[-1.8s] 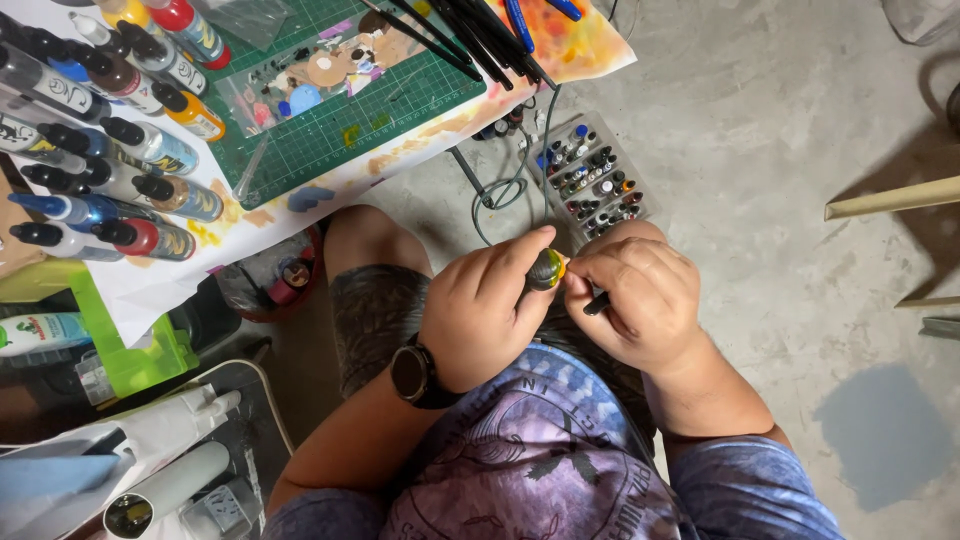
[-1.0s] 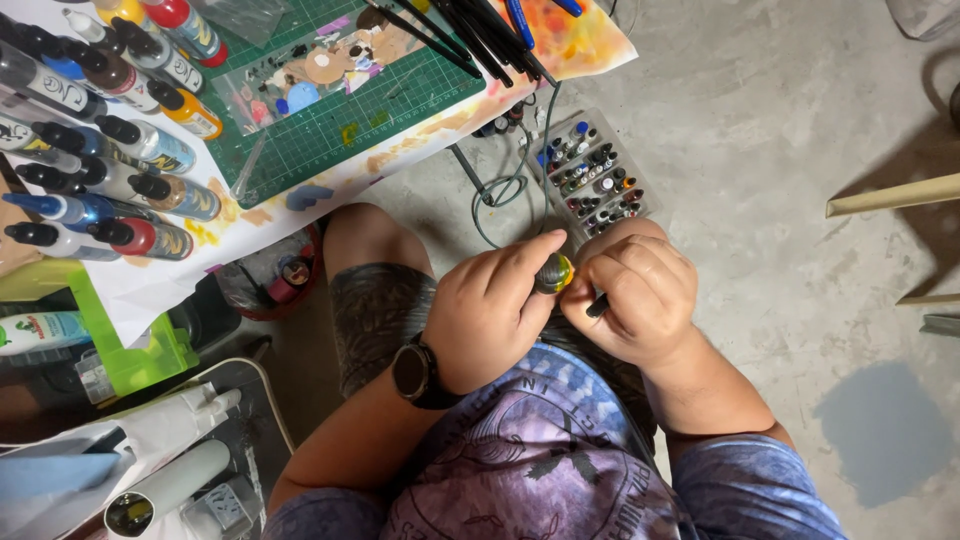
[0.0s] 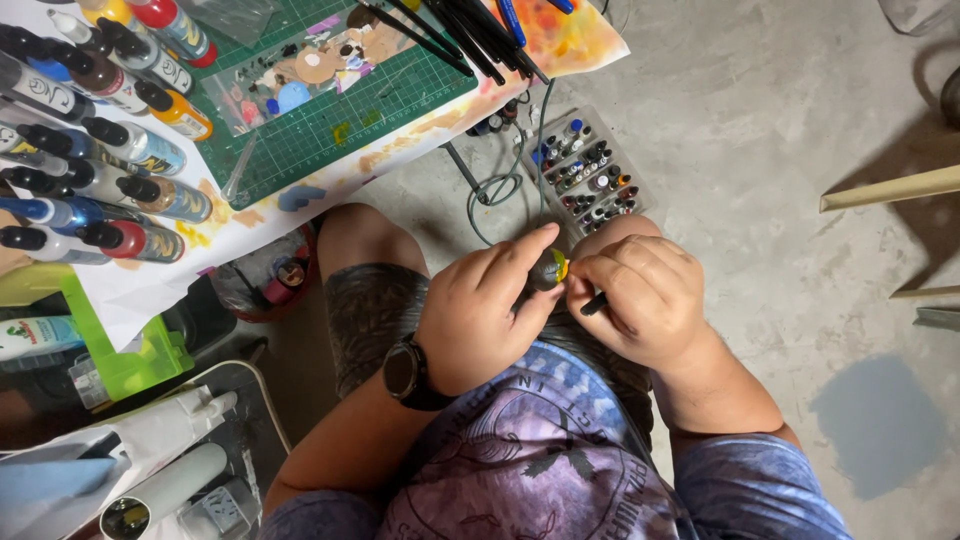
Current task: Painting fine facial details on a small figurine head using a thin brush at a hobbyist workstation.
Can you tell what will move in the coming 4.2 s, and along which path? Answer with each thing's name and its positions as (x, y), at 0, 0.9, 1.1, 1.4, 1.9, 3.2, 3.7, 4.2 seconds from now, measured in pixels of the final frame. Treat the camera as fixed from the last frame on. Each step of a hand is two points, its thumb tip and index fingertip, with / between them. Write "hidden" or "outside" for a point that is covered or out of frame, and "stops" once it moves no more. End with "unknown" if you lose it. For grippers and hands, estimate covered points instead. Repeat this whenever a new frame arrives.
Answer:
small painted figurine head: (550, 268) (554, 272) (551, 273) (541, 268) (520, 250) stops
black tweezers with metal tips: (593, 301) (590, 302) (607, 295) (727, 276) (646, 255) (624, 260) (626, 264) (625, 268)
left hand: (558, 278)/(554, 225) (551, 280)/(561, 231) (550, 283)/(557, 226) (560, 292)/(553, 236) (551, 280)/(538, 221) stops
right hand: (568, 276)/(575, 268) (564, 264)/(568, 269) (582, 265)/(587, 266) (785, 269)/(723, 257) (677, 259)/(660, 238) (656, 257)/(638, 244) (658, 262)/(642, 248) (652, 268)/(639, 253)

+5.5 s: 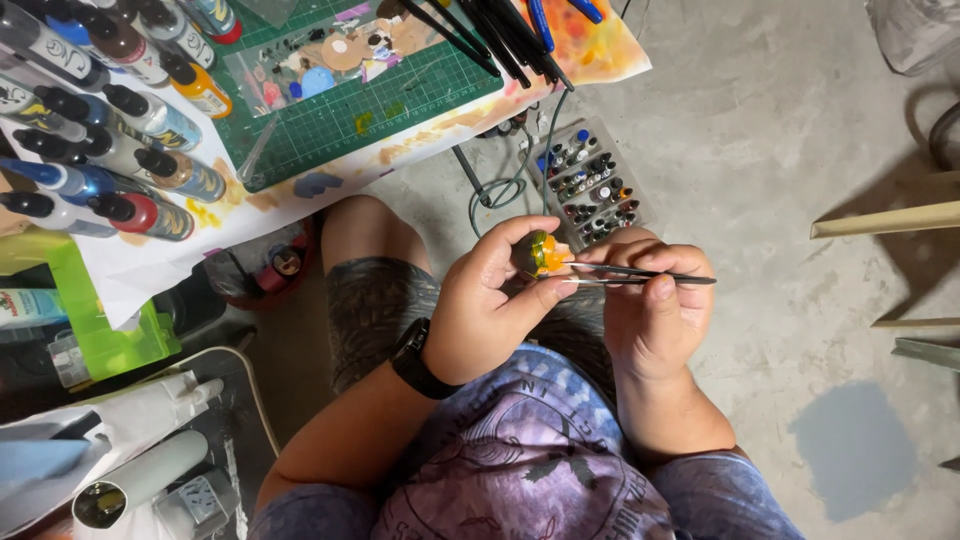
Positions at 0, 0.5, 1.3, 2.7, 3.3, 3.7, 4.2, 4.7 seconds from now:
small painted figurine head: (542, 253) (542, 254) (542, 257) (565, 167) (565, 150) (564, 154) (580, 183) (548, 165)
black tweezers with metal tips: (638, 276) (634, 274) (637, 275) (671, 202) (670, 190) (670, 189) (700, 238) (661, 196)
left hand: (568, 281)/(553, 220) (570, 282)/(554, 219) (572, 284)/(558, 220) (586, 203)/(568, 111) (593, 187)/(575, 95) (594, 190)/(575, 97) (603, 204)/(596, 119) (564, 186)/(551, 111)
right hand: (668, 277)/(654, 264) (665, 276)/(653, 263) (676, 277)/(659, 263) (707, 206)/(683, 186) (704, 193)/(683, 173) (703, 194)/(684, 173) (648, 205)/(657, 196) (654, 195)/(641, 173)

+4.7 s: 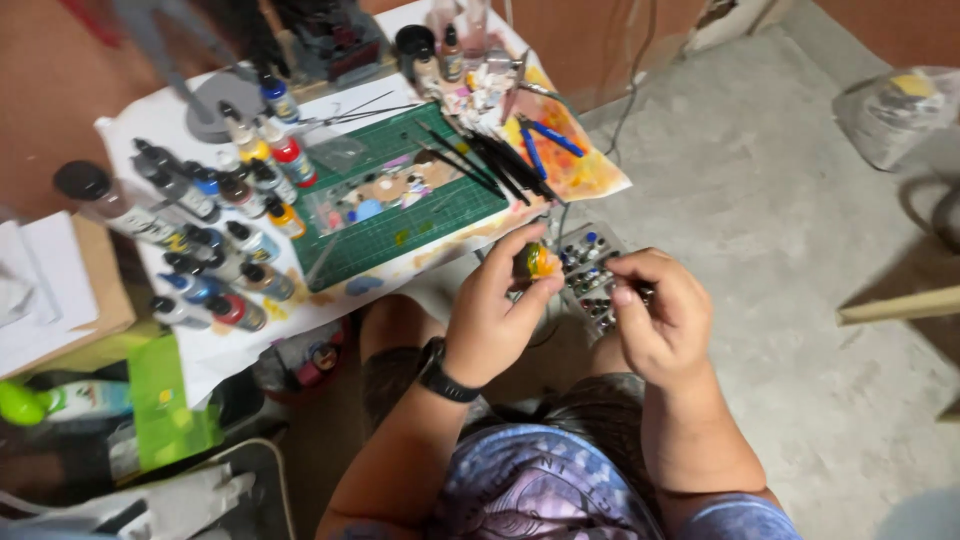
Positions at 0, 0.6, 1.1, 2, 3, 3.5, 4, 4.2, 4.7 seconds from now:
small painted figurine head: (537, 261) (527, 263) (531, 271) (533, 271) (532, 285) stops
black tweezers with metal tips: (627, 280) (587, 276) (583, 281) (591, 306) (564, 332) stops
left hand: (551, 276)/(536, 222) (541, 279)/(529, 233) (536, 278)/(533, 232) (547, 283)/(528, 238) (540, 287)/(521, 256) stops
right hand: (621, 280)/(610, 264) (554, 276)/(563, 257) (546, 278)/(554, 261) (552, 291)/(564, 288) (543, 302)/(544, 294) stops

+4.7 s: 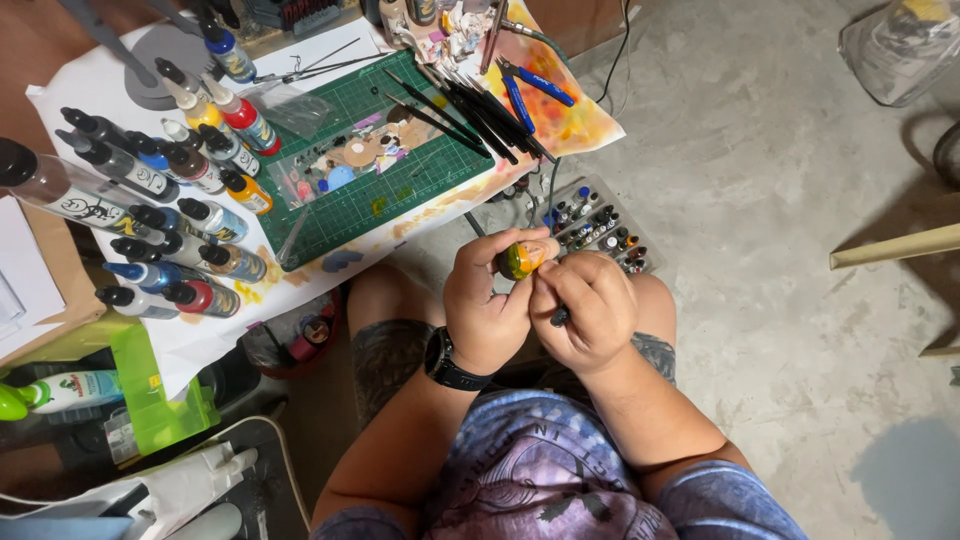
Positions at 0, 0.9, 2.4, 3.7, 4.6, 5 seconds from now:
small painted figurine head: (525, 258) (527, 259) (528, 261) (540, 258) (552, 258) (552, 262)
black tweezers with metal tips: (558, 310) (564, 312) (565, 315) (611, 275) (612, 276) (623, 271)
left hand: (531, 260)/(510, 227) (536, 262)/(513, 230) (535, 263)/(514, 228) (559, 281)/(535, 227) (568, 286)/(553, 223) (571, 290)/(559, 223)
right hand: (543, 275)/(539, 268) (545, 278)/(542, 268) (548, 278)/(543, 272) (581, 257)/(596, 246) (577, 265)/(599, 241) (583, 265)/(602, 243)

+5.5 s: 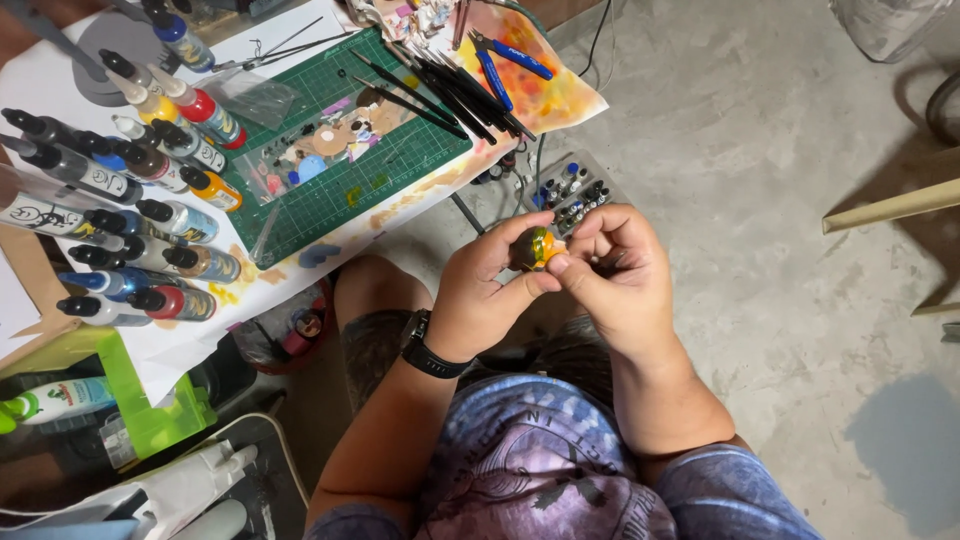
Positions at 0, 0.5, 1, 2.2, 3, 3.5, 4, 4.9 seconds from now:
black tweezers with metal tips: (597, 261) (665, 264) (631, 256) (629, 253) (619, 252) (617, 253) (615, 249) (609, 244)
left hand: (558, 276)/(546, 210) (552, 282)/(541, 219) (556, 285)/(545, 215) (554, 287)/(538, 218) (555, 290)/(531, 221) (553, 289)/(535, 221) (552, 290)/(541, 222) (555, 294)/(553, 229)
right hand: (555, 258)/(582, 227) (727, 223)/(662, 241) (671, 248)/(642, 238) (671, 244)/(642, 236) (657, 240)/(628, 237) (653, 235)/(626, 236) (656, 232)/(627, 232) (638, 222)/(612, 228)

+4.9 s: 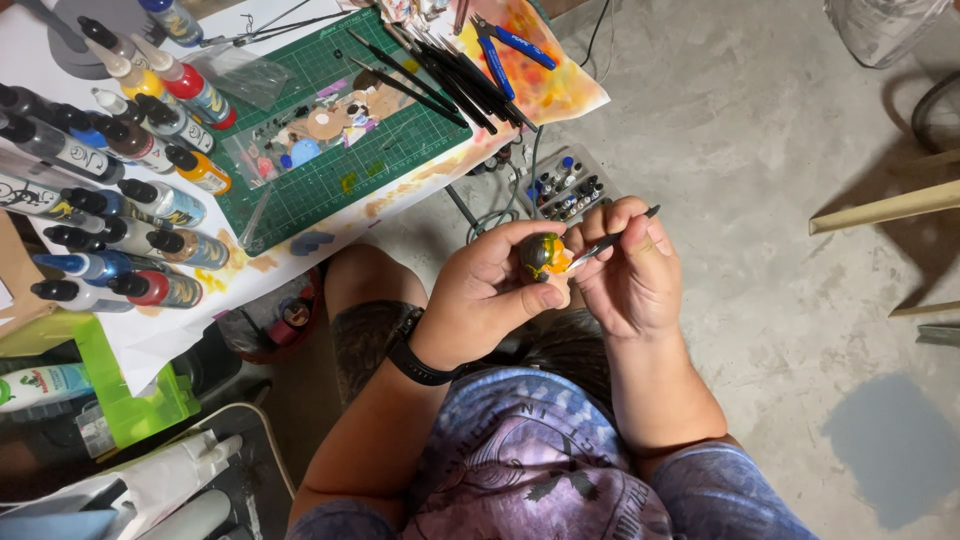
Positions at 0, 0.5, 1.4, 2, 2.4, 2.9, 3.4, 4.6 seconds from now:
small painted figurine head: (545, 255) (545, 256) (545, 258) (551, 267) stops
black tweezers with metal tips: (609, 240) (605, 241) (627, 241) (652, 273) (633, 284) (615, 273) (628, 250) (619, 261)
left hand: (556, 290)/(556, 224) (557, 288)/(557, 222) (558, 290)/(559, 225) (564, 300)/(568, 240) (567, 302)/(571, 247) (570, 301)/(575, 249) (572, 301)/(577, 256) (564, 299)/(559, 248)
right hand: (639, 219)/(613, 225) (633, 218)/(609, 227) (671, 218)/(634, 227) (583, 289)/(607, 297) (582, 295)/(592, 302) (574, 292)/(584, 294) (592, 261)/(597, 272) (575, 268)/(589, 275)

